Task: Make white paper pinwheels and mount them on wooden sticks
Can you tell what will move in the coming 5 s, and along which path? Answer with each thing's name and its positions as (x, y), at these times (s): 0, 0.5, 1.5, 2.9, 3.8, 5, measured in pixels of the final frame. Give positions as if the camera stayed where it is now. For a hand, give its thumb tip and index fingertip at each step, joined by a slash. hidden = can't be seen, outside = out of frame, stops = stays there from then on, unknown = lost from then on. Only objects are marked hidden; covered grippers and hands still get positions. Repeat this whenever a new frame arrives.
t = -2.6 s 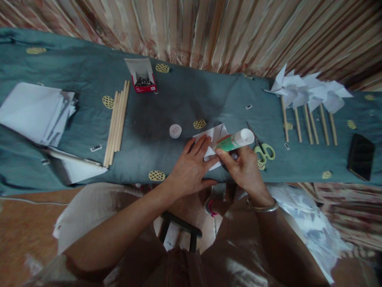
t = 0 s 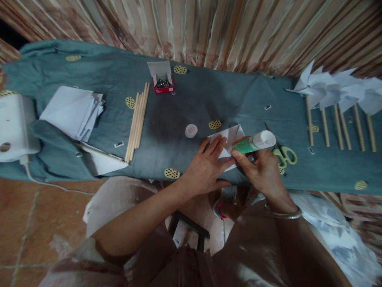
green and white glue stick: (252, 144) (256, 143) (252, 136) (252, 141) (282, 125) (248, 129)
white glue stick cap: (191, 131) (191, 131) (191, 131) (191, 131) (191, 131) (215, 133)
white paper square for a pinwheel: (229, 146) (229, 145) (229, 146) (230, 146) (251, 158) (251, 158)
left hand: (230, 186)/(234, 159) (229, 185)/(236, 157) (229, 185)/(235, 158) (229, 186)/(237, 157) (226, 161)/(230, 136) (222, 142)/(213, 129)
right hand: (233, 152)/(236, 149) (236, 149)/(239, 146) (233, 144)/(239, 144) (235, 149)/(240, 144) (276, 118)/(263, 130) (258, 125)/(244, 132)

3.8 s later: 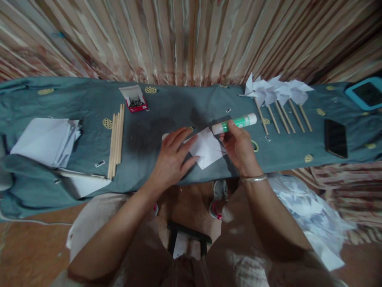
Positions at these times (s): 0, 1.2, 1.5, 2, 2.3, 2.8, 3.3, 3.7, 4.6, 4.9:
green and white glue stick: (235, 124) (209, 131) (208, 131) (203, 134) (188, 138) (164, 129) (163, 132) stops
white glue stick cap: (165, 137) (184, 139) (184, 139) (184, 139) (172, 142) (149, 136) (146, 141) stops
white paper square for a pinwheel: (206, 148) (206, 148) (206, 148) (206, 148) (206, 148) (218, 147) (211, 150) stops
left hand: (199, 160)/(199, 139) (190, 145)/(184, 135) (189, 145)/(184, 136) (188, 146)/(182, 136) (186, 146)/(180, 136) (164, 136)/(159, 130) (182, 154)/(185, 144) (196, 161)/(200, 158) (195, 159)/(198, 157) (194, 158)/(197, 157)
right hand: (228, 120)/(225, 130) (212, 127)/(208, 134) (211, 129)/(207, 134) (202, 130)/(197, 136) (190, 132)/(186, 139) (188, 144)/(190, 139) (222, 160)/(215, 157) (219, 165)/(210, 158) stops

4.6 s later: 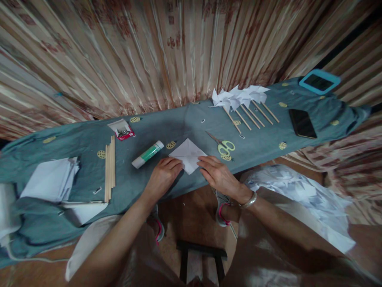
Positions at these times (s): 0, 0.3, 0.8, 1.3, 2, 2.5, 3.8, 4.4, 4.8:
white paper square for a pinwheel: (189, 155) (189, 156) (189, 156) (189, 155) (190, 160) stops
left hand: (181, 169)/(184, 167) (180, 168)/(183, 167) (182, 169)/(184, 167) (181, 167)/(183, 167) (185, 173)/(189, 172) (190, 177)/(192, 173) (188, 172)/(191, 171) stops
right hand: (201, 170)/(194, 165) (201, 170)/(194, 165) (201, 170)/(195, 165) (202, 169)/(196, 164) (198, 176)/(193, 169) (194, 175)/(193, 176) (195, 170)/(194, 173) (196, 168)/(188, 167) (197, 169)/(188, 168)

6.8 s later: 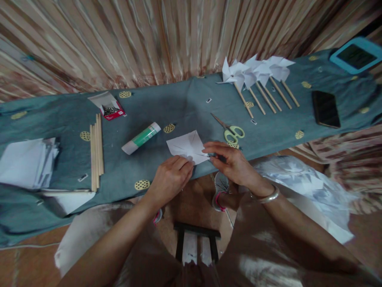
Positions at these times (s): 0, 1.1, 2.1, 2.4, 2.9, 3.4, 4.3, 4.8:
left hand: (192, 168)/(193, 166) (194, 173)/(198, 169) (194, 172)/(199, 168) (194, 172)/(199, 168) (194, 172)/(198, 168) (195, 172)/(198, 169) (178, 158)/(183, 156) (196, 167)/(194, 166)
right hand: (213, 158)/(201, 153) (198, 157)/(197, 160) (198, 158)/(197, 158) (198, 158)/(194, 158) (200, 161)/(190, 162) (204, 158)/(192, 158) (208, 148)/(203, 150) (208, 150)/(203, 152)

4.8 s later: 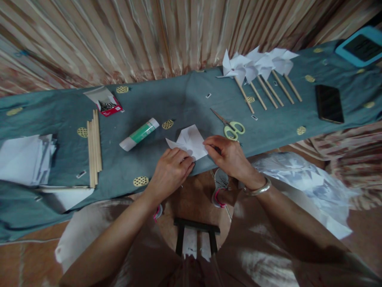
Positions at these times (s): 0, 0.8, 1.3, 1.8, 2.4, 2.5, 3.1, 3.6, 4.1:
left hand: (195, 163)/(193, 162) (191, 168)/(190, 170) (192, 169)/(194, 167) (195, 172)/(198, 167) stops
right hand: (207, 146)/(202, 148) (203, 162)/(199, 156) (201, 157)/(201, 159) (200, 154)/(198, 158) (199, 155)/(198, 157) (199, 155)/(198, 156) (199, 155)/(194, 154) (200, 155)/(192, 156) (201, 157)/(192, 156)

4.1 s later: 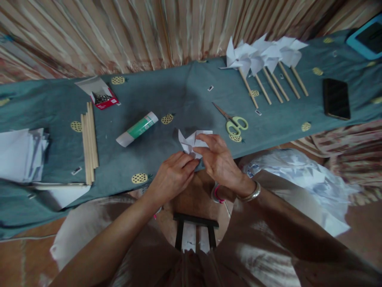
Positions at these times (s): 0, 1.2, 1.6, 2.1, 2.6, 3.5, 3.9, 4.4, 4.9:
left hand: (194, 168)/(199, 164) (193, 166)/(198, 161) (180, 155)/(186, 152) (184, 155)/(187, 150) stops
right hand: (202, 153)/(192, 153) (210, 138)/(200, 127) (210, 138)/(203, 132) (209, 142)/(205, 136) (208, 142)/(204, 135) (209, 142)/(203, 135) (208, 143)/(202, 135) (201, 150)/(190, 148) (202, 153)/(190, 149)

